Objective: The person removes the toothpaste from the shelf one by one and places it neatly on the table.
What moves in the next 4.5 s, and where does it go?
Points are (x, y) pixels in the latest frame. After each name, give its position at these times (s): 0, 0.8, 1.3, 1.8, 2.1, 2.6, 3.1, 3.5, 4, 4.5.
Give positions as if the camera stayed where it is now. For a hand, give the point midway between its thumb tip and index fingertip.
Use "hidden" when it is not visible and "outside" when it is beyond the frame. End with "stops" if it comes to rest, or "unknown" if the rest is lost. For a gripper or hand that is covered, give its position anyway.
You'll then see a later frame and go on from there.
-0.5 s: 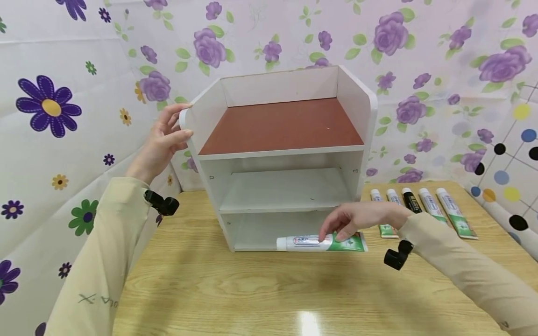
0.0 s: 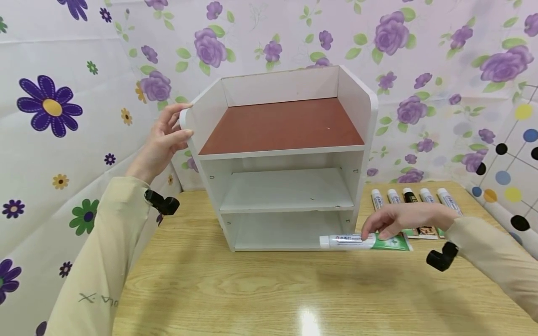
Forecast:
white and green toothpaste tube: (367, 242) (418, 234) (429, 221) (453, 211) (466, 209) (476, 214) (474, 214) stops
right hand: (366, 233) (417, 225) (426, 216) (445, 208) (456, 205) (467, 211) unknown

